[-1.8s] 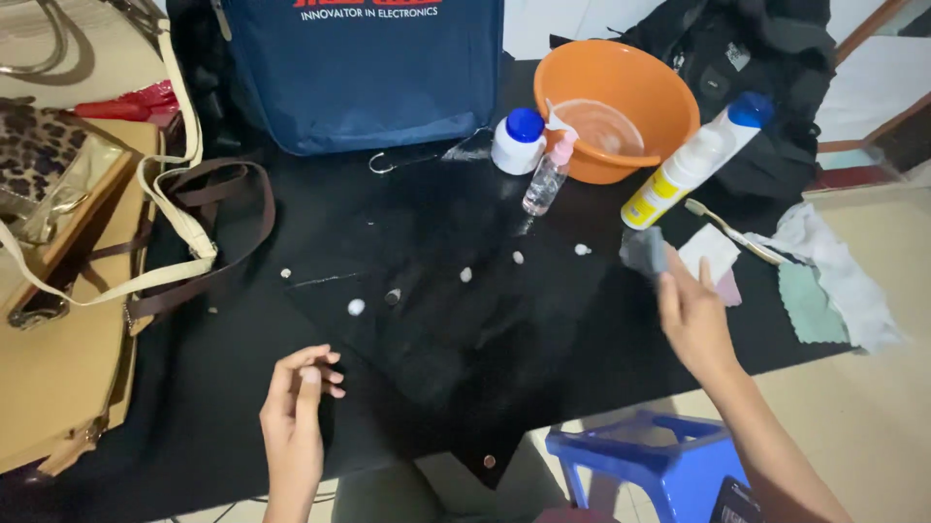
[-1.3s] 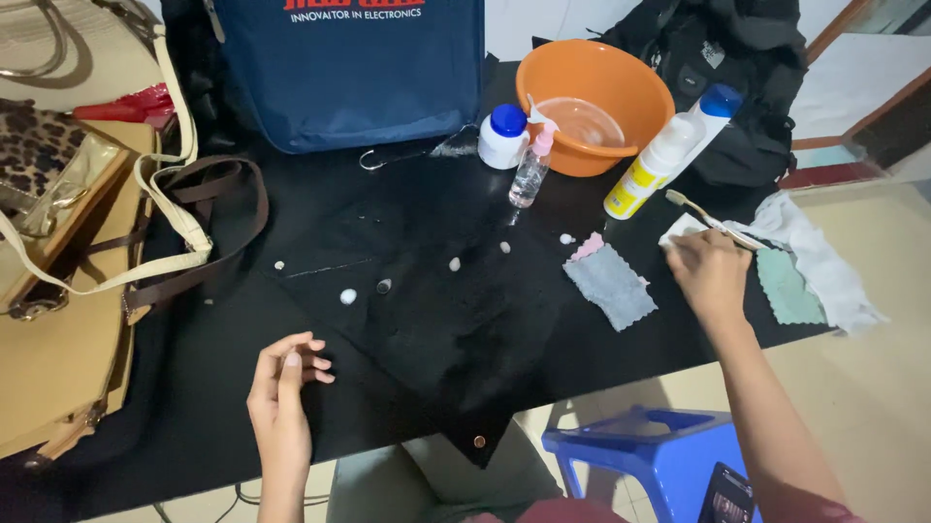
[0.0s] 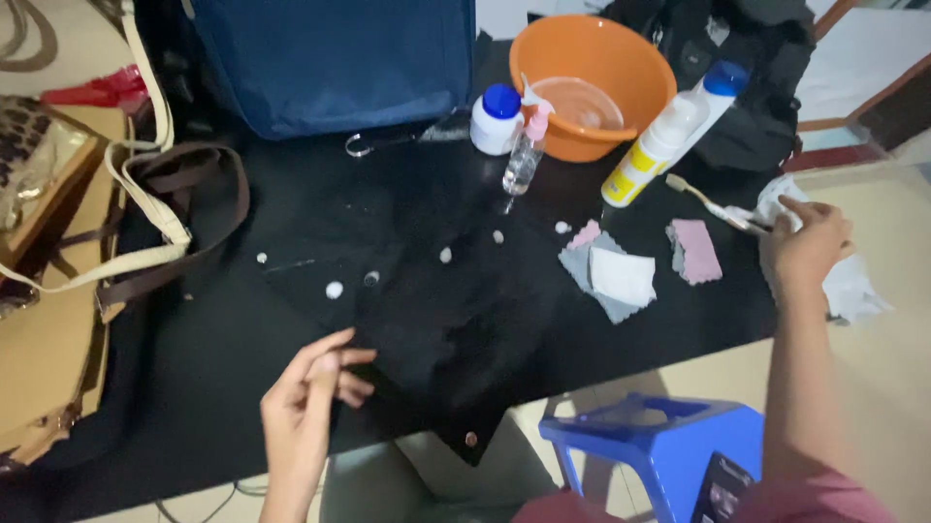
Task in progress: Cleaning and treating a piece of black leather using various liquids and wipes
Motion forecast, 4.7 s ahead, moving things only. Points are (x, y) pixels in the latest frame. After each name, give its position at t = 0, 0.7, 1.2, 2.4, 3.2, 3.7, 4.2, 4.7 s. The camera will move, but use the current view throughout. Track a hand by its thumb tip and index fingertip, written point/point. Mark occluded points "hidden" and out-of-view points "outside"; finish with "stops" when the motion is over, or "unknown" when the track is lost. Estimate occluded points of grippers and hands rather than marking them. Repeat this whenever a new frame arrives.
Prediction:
thin white wipe: (844, 279) (815, 247) (827, 276) (816, 150) (454, 270) (456, 316) (434, 314) (420, 197)
left hand: (331, 355)/(353, 334) (263, 378)/(288, 353) (263, 377)/(287, 352) (320, 354)/(325, 313) (335, 337)/(390, 347) (329, 309)/(407, 284) (367, 315)/(385, 295) (300, 337)/(254, 306)
right hand: (783, 219)/(781, 197) (815, 180)/(797, 181) (831, 238)/(840, 235) (882, 139)/(878, 80) (461, 252)/(463, 297) (473, 284)/(461, 313) (433, 294)/(401, 290) (378, 272)/(361, 243)

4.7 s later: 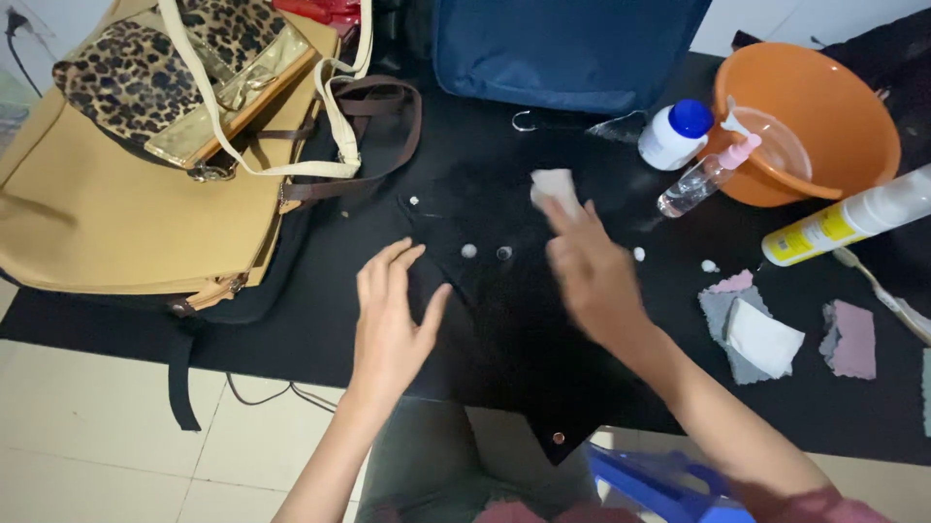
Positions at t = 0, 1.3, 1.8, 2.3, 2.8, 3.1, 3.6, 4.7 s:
thin white wipe: (554, 190) (470, 223) (431, 214) (432, 233) (455, 266) (486, 226) (479, 225) (577, 281)
left hand: (451, 290)/(421, 248) (455, 305)/(389, 231) (451, 308)/(396, 235) (471, 319)/(409, 238) (492, 330)/(413, 241) (494, 330)/(414, 241) (495, 331)/(413, 241) (492, 323)/(412, 240)
right hand: (541, 255)/(531, 222) (464, 292)/(456, 236) (434, 279)/(419, 227) (442, 288)/(419, 249) (471, 332)/(453, 284) (480, 294)/(467, 240) (480, 284)/(464, 246) (563, 363)/(565, 276)

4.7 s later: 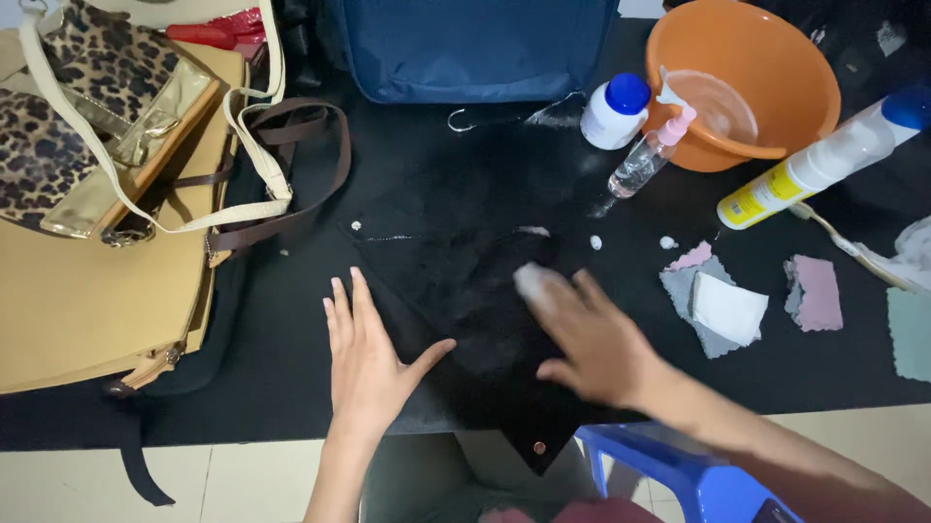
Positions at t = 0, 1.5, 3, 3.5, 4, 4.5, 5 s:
thin white wipe: (534, 283) (449, 314) (383, 258) (426, 290) (441, 269) (462, 251) (499, 233)
left hand: (453, 342)/(355, 271) (454, 348)/(358, 271) (415, 330)/(367, 275) (417, 327)/(385, 283) stops
right hand: (533, 368)/(519, 281) (470, 364)/(441, 328) (396, 318)/(370, 275) (449, 343)/(423, 310) (457, 338)/(430, 286) (474, 306)/(452, 273) (497, 293)/(480, 258)

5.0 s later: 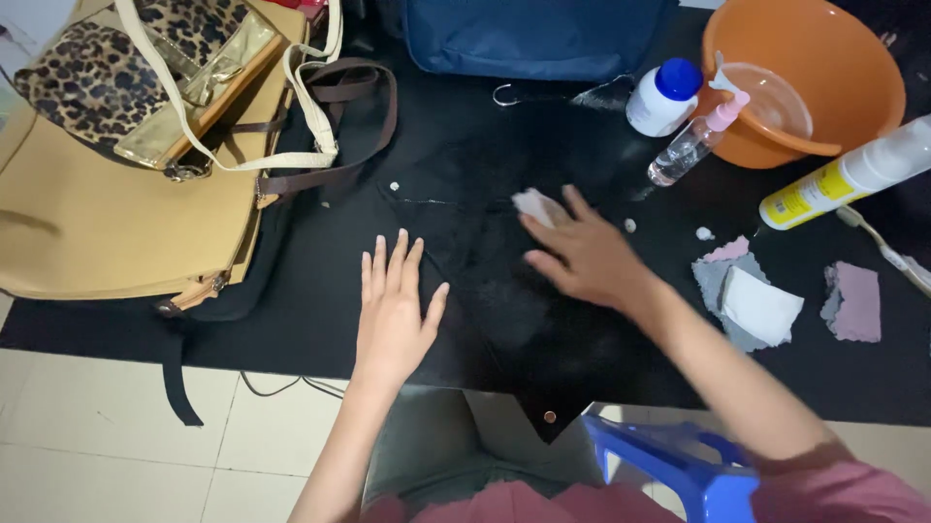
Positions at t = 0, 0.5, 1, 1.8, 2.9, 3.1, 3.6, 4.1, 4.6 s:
grey cloth with zigzag edges and pink tip: (719, 291) (719, 291) (719, 291) (719, 291) (719, 291) (800, 288) (793, 303) stops
white folded square pad: (761, 305) (761, 305) (761, 305) (761, 305) (761, 305) (836, 309) (840, 316) stops
thin white wipe: (535, 206) (542, 240) (531, 322) (651, 213) (659, 296) (748, 274) (641, 267) (669, 273) (646, 289)
left hand: (446, 286)/(421, 242) (447, 286)/(422, 242) (446, 288)/(424, 241) (449, 289)/(425, 241) (481, 303)/(451, 238) (482, 303)/(449, 239) stops
right hand: (526, 265)/(513, 229) (531, 306)/(522, 251) (531, 416)/(516, 323) (617, 264)/(628, 215) (679, 351)/(653, 306) (773, 317)/(734, 283) (628, 328)/(639, 259) (675, 315)/(663, 273) (673, 326)/(648, 290)

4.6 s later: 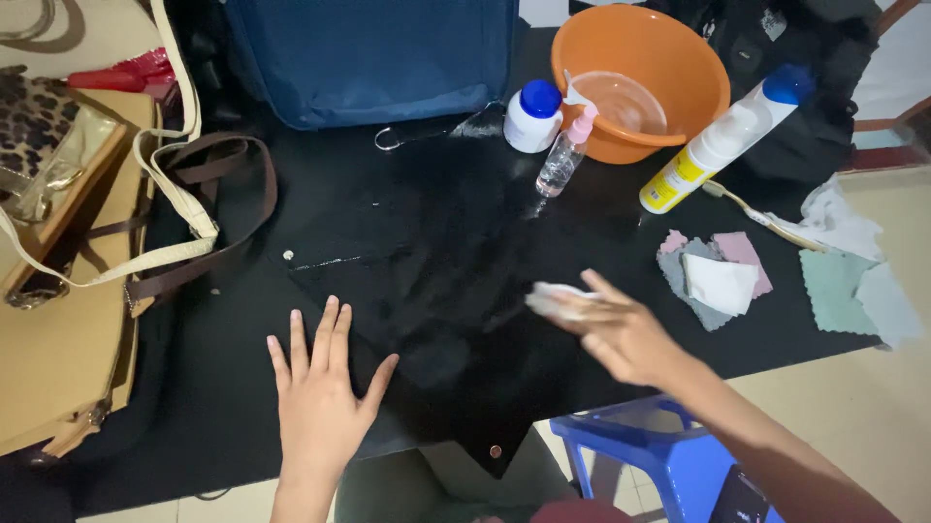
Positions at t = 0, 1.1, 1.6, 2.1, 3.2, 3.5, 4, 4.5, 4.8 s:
thin white wipe: (554, 301) (542, 322) (463, 332) (395, 322) (458, 251) (382, 320) (337, 306) (351, 275) (393, 300)
left hand: (394, 362)/(344, 308) (390, 361)/(345, 309) (388, 359)/(344, 310) (377, 356)/(316, 312) (349, 352)/(278, 311) (347, 352)/(274, 312) (352, 355)/(286, 312) stops
right hand: (585, 330)/(556, 301) (569, 386)/(540, 330) (474, 431)/(444, 340) (408, 399)/(376, 339) (433, 322)/(428, 263) (390, 403)/(366, 343) (354, 376)/(325, 328) (367, 364)/(339, 304) (413, 378)/(381, 322)

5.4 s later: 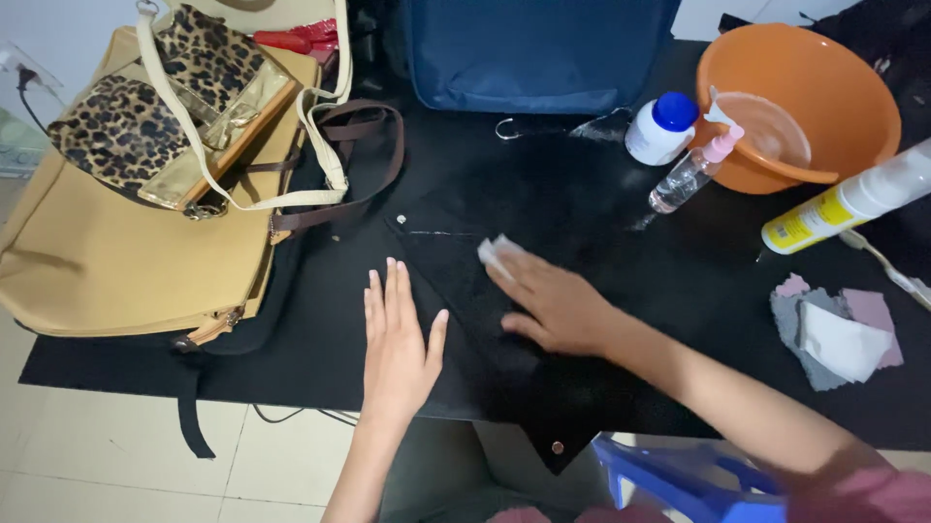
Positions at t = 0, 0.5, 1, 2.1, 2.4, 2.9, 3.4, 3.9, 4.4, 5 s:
thin white wipe: (499, 254) (504, 259) (466, 248) (504, 257) (428, 227) (542, 250) (541, 259) (564, 300) (613, 313) (626, 332)
left hand: (445, 313)/(401, 265) (443, 310)/(404, 264) (444, 310)/(403, 265) (451, 311)/(408, 263) (433, 312)/(397, 265) (446, 311)/(408, 265) (435, 315)/(413, 268) (446, 317)/(418, 271) stops
right hand: (496, 328)/(479, 270) (501, 327)/(479, 278) (462, 308)/(444, 264) (492, 329)/(491, 271) (421, 294)/(419, 243) (515, 325)/(521, 260) (524, 332)/(517, 269) (551, 377)/(544, 307) (627, 361)/(607, 323) (652, 365)/(640, 357)

